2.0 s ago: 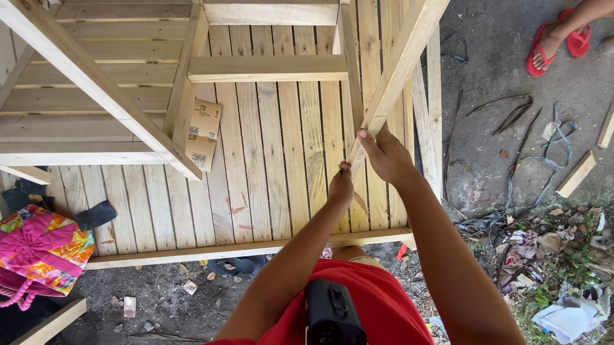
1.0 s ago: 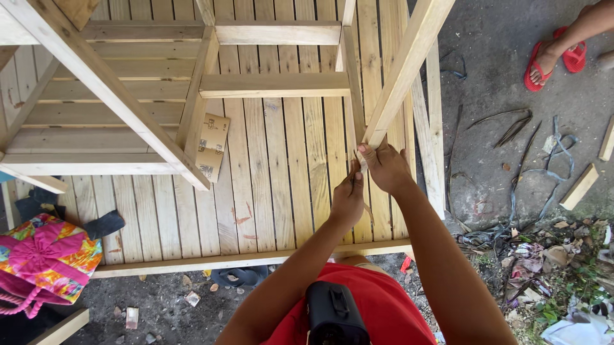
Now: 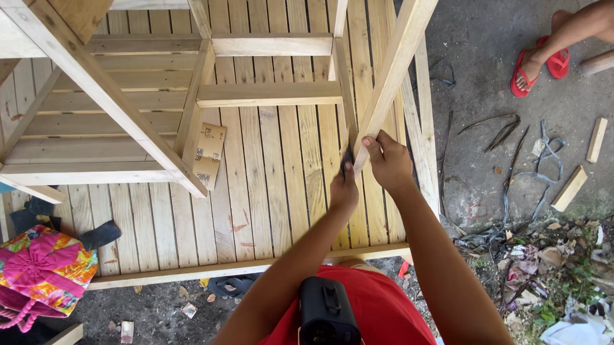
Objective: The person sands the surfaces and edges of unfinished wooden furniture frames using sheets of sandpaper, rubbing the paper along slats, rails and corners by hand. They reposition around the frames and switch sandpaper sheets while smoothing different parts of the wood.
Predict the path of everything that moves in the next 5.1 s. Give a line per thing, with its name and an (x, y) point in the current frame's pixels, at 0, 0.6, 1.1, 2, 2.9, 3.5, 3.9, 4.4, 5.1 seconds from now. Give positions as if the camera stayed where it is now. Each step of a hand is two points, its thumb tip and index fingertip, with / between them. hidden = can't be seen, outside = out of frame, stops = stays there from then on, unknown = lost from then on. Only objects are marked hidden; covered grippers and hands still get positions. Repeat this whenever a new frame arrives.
left hand: (350, 164)/(355, 172) (350, 165)/(348, 161) (347, 166)/(331, 160) (349, 162)/(336, 154) (346, 164)/(352, 179) (345, 168)/(335, 164) (353, 175)/(348, 169) (351, 160)/(335, 153) (361, 175)/(356, 158)

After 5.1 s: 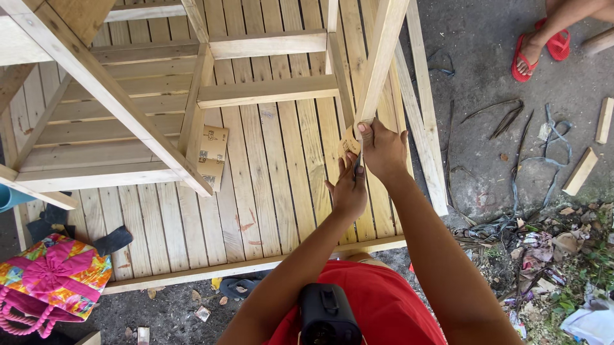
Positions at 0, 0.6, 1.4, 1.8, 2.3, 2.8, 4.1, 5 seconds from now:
tan sandpaper sheet with dark grit side: (351, 149) (345, 195) (369, 210) (365, 169) (359, 121) (358, 94) (338, 155) (335, 127)
left hand: (361, 166)/(355, 150) (351, 195)/(346, 196) (359, 184)/(367, 172) (345, 130)/(344, 118) (362, 90)/(357, 74) (364, 73)/(353, 65) (369, 63)/(351, 51) (375, 58)/(358, 50)
right hand: (360, 123)/(364, 130) (386, 152)/(382, 149) (368, 182)/(361, 170) (383, 144)/(380, 147) (346, 126)/(371, 108) (356, 104)/(369, 77) (358, 140)/(355, 104) (366, 98)/(387, 69)

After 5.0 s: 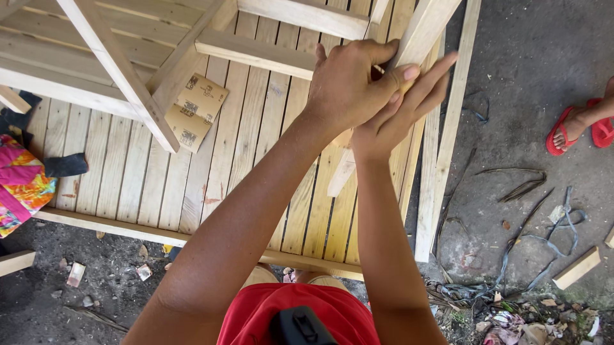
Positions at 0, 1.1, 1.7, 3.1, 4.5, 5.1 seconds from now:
tan sandpaper sheet with dark grit side: (343, 138) (338, 140) (337, 144) (316, 191) outside (373, 148)
left hand: (417, 72)/(400, 57) (414, 72)/(399, 64) (412, 71)/(393, 79) (406, 78)/(384, 71) (347, 39)/(335, 1) (252, 120)/(238, 93)
right hand: (390, 117)/(427, 93) (386, 114)/(416, 86) (377, 125)/(400, 100) (329, 189)/(327, 177) outside (397, 158)/(416, 134)

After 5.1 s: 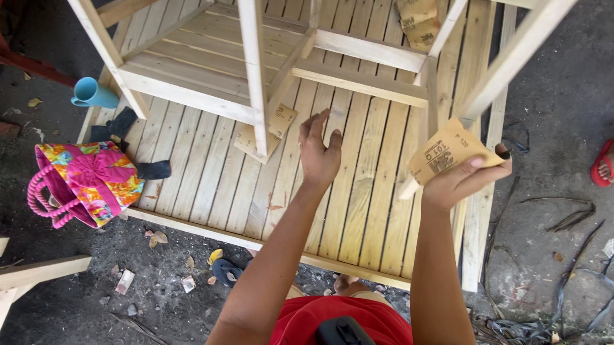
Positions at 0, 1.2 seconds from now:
tan sandpaper sheet with dark grit side: (451, 155) (273, 141)
left hand: (336, 133)/(327, 111) (253, 120)/(259, 100)
right hand: (479, 161)/(491, 144) (288, 126)/(307, 116)

